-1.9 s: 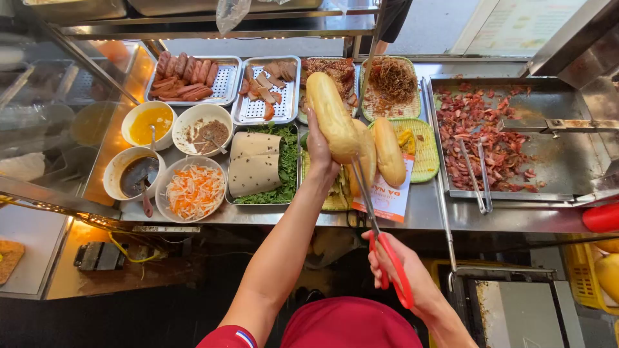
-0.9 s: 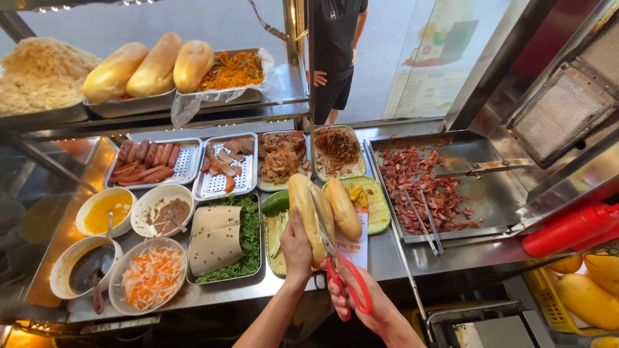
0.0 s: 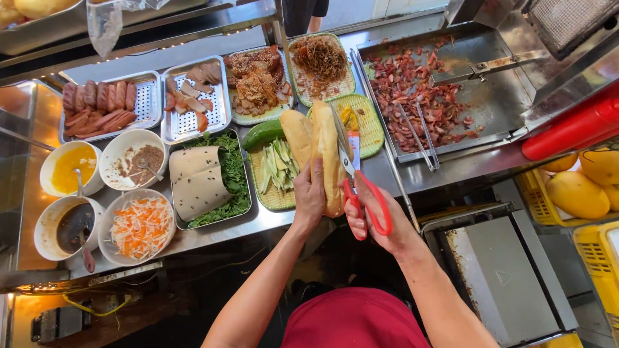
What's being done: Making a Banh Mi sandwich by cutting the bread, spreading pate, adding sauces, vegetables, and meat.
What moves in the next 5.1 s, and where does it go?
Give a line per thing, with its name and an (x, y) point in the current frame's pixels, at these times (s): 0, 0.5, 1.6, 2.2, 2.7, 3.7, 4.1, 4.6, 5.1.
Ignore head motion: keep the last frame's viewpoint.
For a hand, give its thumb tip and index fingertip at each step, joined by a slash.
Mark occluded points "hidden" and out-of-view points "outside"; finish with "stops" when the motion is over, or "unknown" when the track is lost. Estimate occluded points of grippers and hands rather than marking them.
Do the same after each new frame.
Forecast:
large baguette: (327, 158) (288, 174) (320, 203) (336, 175) (350, 156) (380, 128) stops
small baguette: (332, 134) (332, 134) (332, 134) (332, 134) (332, 134) (359, 113) (357, 140) (292, 169) (239, 210)
red-handled scissors: (352, 176) (391, 205) (394, 189) stops
left hand: (319, 160)/(330, 158) (260, 168)/(287, 159) (283, 222)/(279, 190) (322, 203)/(306, 154) (345, 170)/(333, 125) (370, 128)/(342, 109) (360, 165)/(340, 128) (274, 200)/(272, 170) (207, 240)/(194, 198)
right hand: (361, 179)/(341, 190) (376, 216)/(395, 212) (331, 215)/(344, 164) (343, 194)/(347, 140) (375, 154)/(373, 115) (381, 126)/(389, 94) (363, 155)/(370, 99) (297, 186)/(281, 161) (236, 238)/(237, 178)

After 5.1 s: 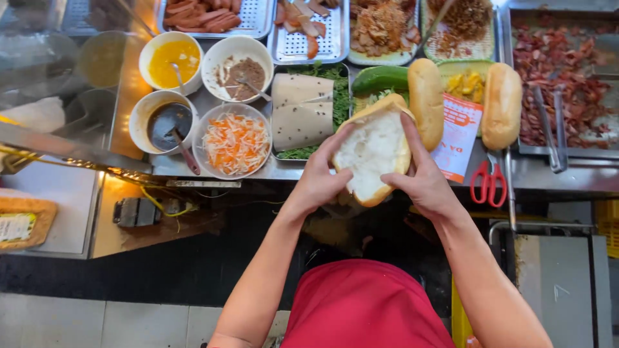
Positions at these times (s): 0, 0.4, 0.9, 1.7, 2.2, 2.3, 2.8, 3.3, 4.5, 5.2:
small baguette: (373, 150) (453, 156) (498, 122) (475, 119) stops
metal tongs: (551, 130) (551, 130) (574, 135) (263, 12) outside outside outside outside (441, 84) outside
pink sausage: hidden hidden hidden hidden hidden hidden hidden outside (434, 19) outside
dark red sausage: hidden hidden hidden hidden hidden hidden hidden outside (427, 31) (602, 120)
left hand: (349, 171)/(352, 120) (454, 166)/(467, 126) (537, 137)/(541, 101) (208, 125)/(205, 112) (125, 131)/(121, 117) (126, 125)/(123, 110) (139, 122)/(138, 106) (123, 132)/(126, 118) (212, 99)/(219, 97) (581, 180)/(570, 184)
right hand: (385, 179)/(404, 114) (471, 164)/(489, 120) (572, 164)/(586, 160) (260, 16)/(269, 7) outside outside outside outside (437, 101)/(450, 88) outside

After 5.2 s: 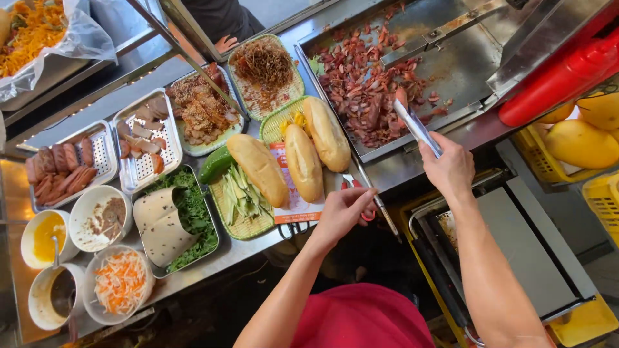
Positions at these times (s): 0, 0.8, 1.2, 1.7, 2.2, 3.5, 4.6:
red-handled scissors: (354, 187) (348, 209) (410, 210) (431, 170) (432, 158) (404, 167) (397, 171)
metal tongs: (418, 130) (330, 167) (374, 136) (388, 135) (379, 126) (370, 134) (371, 118)
pink sausage: (401, 99) (397, 118) (397, 118) (409, 106) (403, 83) (396, 86) (394, 86)
dark red sausage: (398, 111) (371, 108) stops
left hand: (369, 192)/(375, 192) (326, 182)/(328, 191) (376, 145)/(364, 162) (395, 132)/(386, 151) (380, 126)/(384, 141) (371, 138)/(371, 156) (373, 128)/(363, 143)
right hand: (421, 143)/(428, 135) (353, 233)/(360, 202) (404, 230)/(408, 212) (434, 176)/(427, 179) (444, 160)/(427, 161) (415, 176)/(406, 173) (401, 183)/(409, 175)

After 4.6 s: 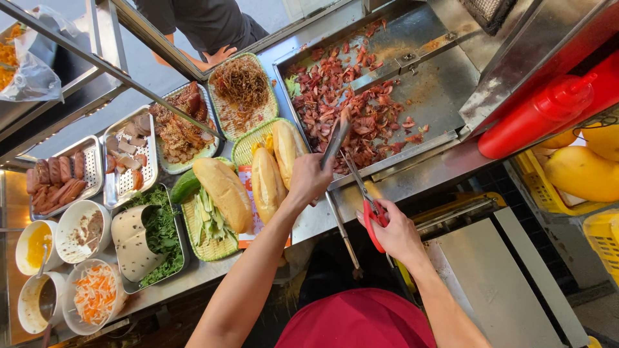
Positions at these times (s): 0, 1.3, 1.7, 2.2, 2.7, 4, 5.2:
red-handled scissors: (367, 198) (372, 172) (369, 176) (372, 173) (372, 175) (373, 161) (367, 189)
metal tongs: (332, 147) (337, 158) (337, 165) (341, 174) (328, 146) (341, 167) (329, 162)
pink sausage: (345, 120) (340, 105) (339, 110) (346, 114) (345, 126) (359, 139) (363, 143)
dark red sausage: (330, 136) (330, 136) (330, 136) (330, 136) (330, 136) (330, 136) (337, 114)
left hand: (334, 158)/(325, 173) (334, 164)/(345, 175) (335, 170)/(347, 176) (338, 179)/(350, 181) (323, 150)/(334, 157) (338, 169)/(348, 182) (327, 160)/(336, 173)
right hand: (362, 216)/(376, 205) (376, 185)/(365, 179) (372, 188)/(362, 185) (374, 183)/(364, 181) (374, 189)/(362, 182) (377, 168)/(364, 170) (367, 199)/(355, 198)

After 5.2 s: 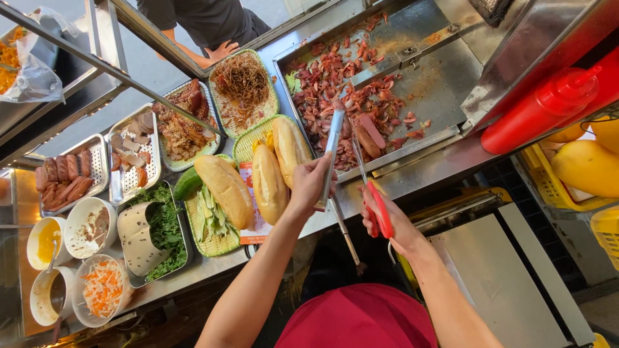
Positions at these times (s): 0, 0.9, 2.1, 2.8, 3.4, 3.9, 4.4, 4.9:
red-handled scissors: (368, 184) (363, 166) (363, 169) (364, 167) (368, 168) (351, 162) (395, 141) (404, 140)
metal tongs: (330, 157) (335, 159) (316, 146) (330, 161) (329, 165) (321, 173) (313, 166) (349, 143)
dark red sausage: (338, 108) (333, 108) (330, 121) (349, 138) (351, 138) (340, 141) (340, 155) (340, 155)
left hand: (328, 155)/(337, 168) (335, 160)/(345, 166) (315, 151)/(327, 161) (327, 167)/(339, 176) (326, 168)/(337, 180) (322, 170)/(332, 183) (313, 167)/(324, 178) (345, 162)/(358, 155)
right hand: (368, 194)/(356, 193) (360, 183)/(354, 184) (361, 186)/(351, 178) (364, 174)/(351, 178) (366, 178)/(355, 178) (351, 169)/(347, 180) (376, 158)/(402, 151) (373, 174)/(373, 165)

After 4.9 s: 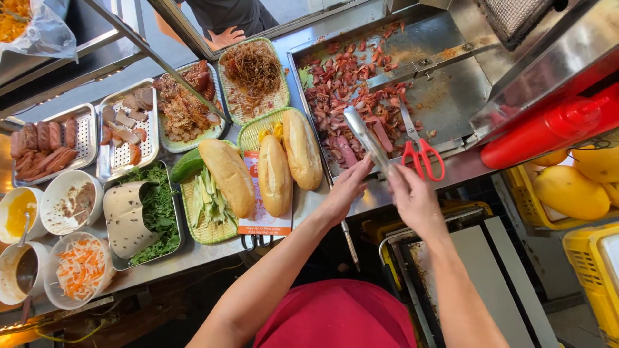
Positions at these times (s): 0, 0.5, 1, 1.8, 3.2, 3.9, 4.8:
metal tongs: (369, 143) (392, 178) (381, 183) outside hidden (409, 169) (443, 339)
pink sausage: (382, 136) (366, 155) (355, 149) (453, 335) hidden hidden outside
pink sausage half: (387, 134) (387, 134) (387, 134) (387, 134) (387, 134) (386, 136) (465, 276)
left hand: (364, 161)/(375, 156) (334, 201)/(345, 199) (335, 225)/(346, 226) (421, 264)/(429, 257) (391, 287)/(395, 284) (344, 249)/(357, 231) (407, 305)/(421, 283)
right hand: (392, 175)/(389, 167) (399, 198)/(411, 182) (384, 203)/(397, 195) outside unknown

